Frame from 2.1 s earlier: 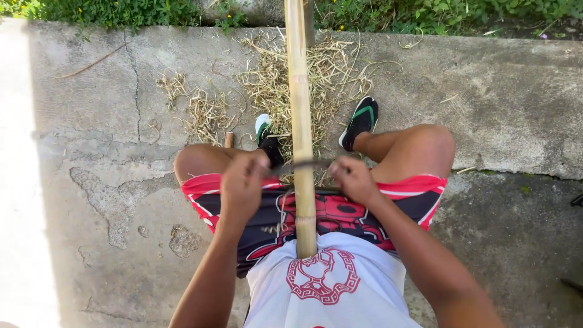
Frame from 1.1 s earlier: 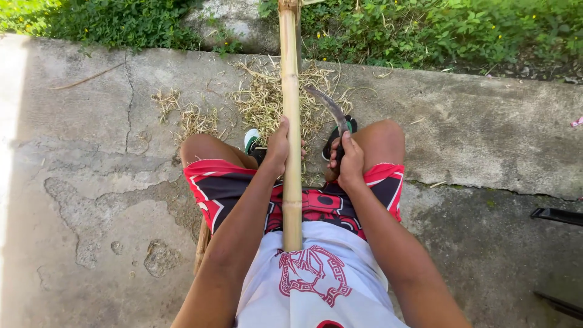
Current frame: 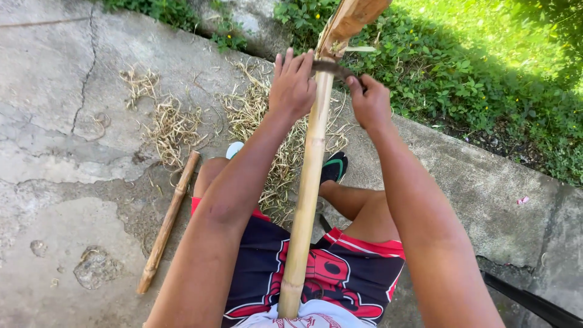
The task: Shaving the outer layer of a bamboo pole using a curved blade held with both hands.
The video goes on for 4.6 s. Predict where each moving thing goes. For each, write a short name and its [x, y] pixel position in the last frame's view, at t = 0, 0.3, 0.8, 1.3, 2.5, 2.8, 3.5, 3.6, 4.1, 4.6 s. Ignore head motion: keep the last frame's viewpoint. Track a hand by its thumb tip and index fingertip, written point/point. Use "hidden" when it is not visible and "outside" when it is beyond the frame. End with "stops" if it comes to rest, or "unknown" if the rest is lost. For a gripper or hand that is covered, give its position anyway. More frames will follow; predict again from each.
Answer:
curved sickle blade: [339, 71] [337, 56] [331, 114] [333, 98] [331, 148] [333, 125] [330, 79] [331, 93] [324, 145] [326, 75]
left hand: [310, 76]/[307, 48] [306, 65]/[307, 39] [298, 123]/[299, 99] [311, 88]/[305, 92] [301, 138]/[297, 144] [304, 118]/[301, 124] [305, 69]/[297, 72] [305, 87]/[296, 91] [293, 143]/[289, 147] [302, 68]/[294, 71]
right hand: [349, 79]/[354, 93] [347, 63]/[357, 78] [340, 121]/[347, 134] [343, 107]/[342, 119] [338, 152]/[342, 164] [343, 132]/[347, 144] [340, 82]/[350, 92] [339, 99]/[349, 109] [332, 150]/[340, 159] [335, 81]/[348, 94]

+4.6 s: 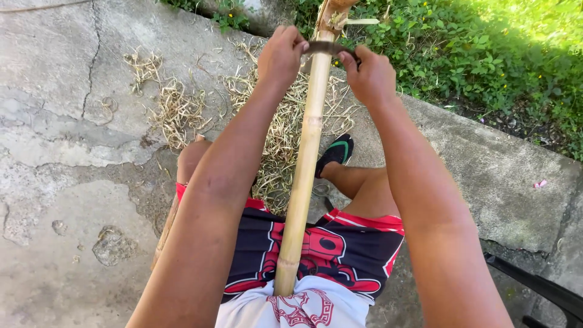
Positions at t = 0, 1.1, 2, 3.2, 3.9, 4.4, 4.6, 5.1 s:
curved sickle blade: [332, 48] [325, 190] [331, 79] [370, 61] [348, 31] [343, 41] [345, 56] [343, 67]
long pale bamboo pole: [311, 138] [311, 138] [311, 138] [320, 128] [327, 124] stops
left hand: [307, 42]/[299, 45] [268, 183]/[273, 187] [305, 56]/[307, 71] [330, 111]/[329, 98] [313, 33]/[318, 10] [312, 52]/[315, 23] [310, 70]/[313, 40] [313, 79]/[302, 46]
right hand: [341, 55]/[354, 69] [344, 208]/[343, 218] [353, 90]/[352, 78] [375, 77]/[371, 88] [354, 38]/[360, 56] [351, 49]/[355, 62] [349, 66]/[352, 78] [349, 76]/[351, 95]

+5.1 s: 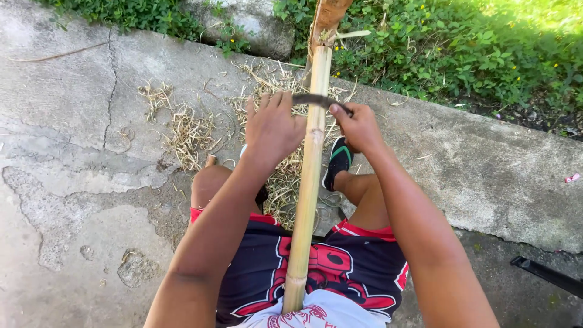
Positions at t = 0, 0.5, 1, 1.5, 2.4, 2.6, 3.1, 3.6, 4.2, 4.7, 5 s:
curved sickle blade: [325, 101] [335, 63] [334, 93] [327, 100] [325, 104] [323, 127] [317, 163] [336, 130] [324, 87] [325, 64] [325, 84]
left hand: [295, 118]/[282, 87] [305, 73]/[304, 41] [305, 106]/[308, 76] [297, 98]/[292, 101] [295, 101]/[292, 103] [294, 124]/[290, 126] [289, 163]/[287, 166] [317, 111]/[310, 106] [298, 57]/[303, 69] [294, 42]/[302, 56] [293, 62]/[298, 75]
right hand: [334, 107]/[340, 124] [340, 70]/[341, 87] [336, 103]/[335, 117] [331, 105]/[337, 118] [330, 111]/[339, 116] [329, 133]/[338, 136] [326, 163]/[339, 171] [341, 142]/[347, 133] [335, 91]/[333, 88] [339, 69]/[335, 66] [342, 83]/[340, 80]

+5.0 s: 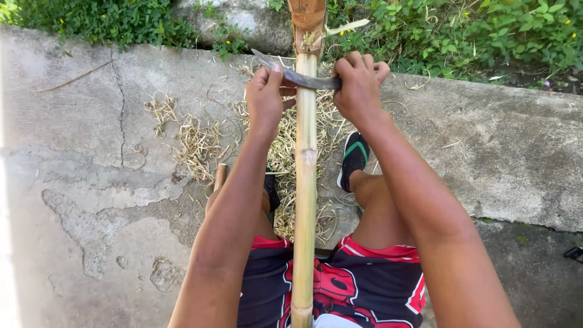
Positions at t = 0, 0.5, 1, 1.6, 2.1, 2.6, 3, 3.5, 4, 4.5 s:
curved sickle blade: [319, 83] [320, 62] [319, 72] [320, 70] [324, 61] [321, 56] [328, 65] [324, 89] [326, 77] [325, 65]
left hand: [278, 65]/[286, 78] [277, 46]/[289, 59] [275, 54]/[286, 65] [279, 61]/[287, 72] [282, 40]/[289, 52] [284, 47]/[290, 57] [294, 92]/[304, 96] [305, 118]/[306, 124] [283, 51]/[290, 68] [281, 43]/[289, 58]
right hand: [341, 78]/[337, 75] [341, 62]/[337, 63] [345, 67]/[340, 63] [349, 62]/[345, 61] [351, 64]/[347, 62] [354, 44]/[352, 41] [345, 83]/[342, 80] [350, 102]/[347, 90] [351, 79]/[344, 70] [351, 59]/[345, 56]

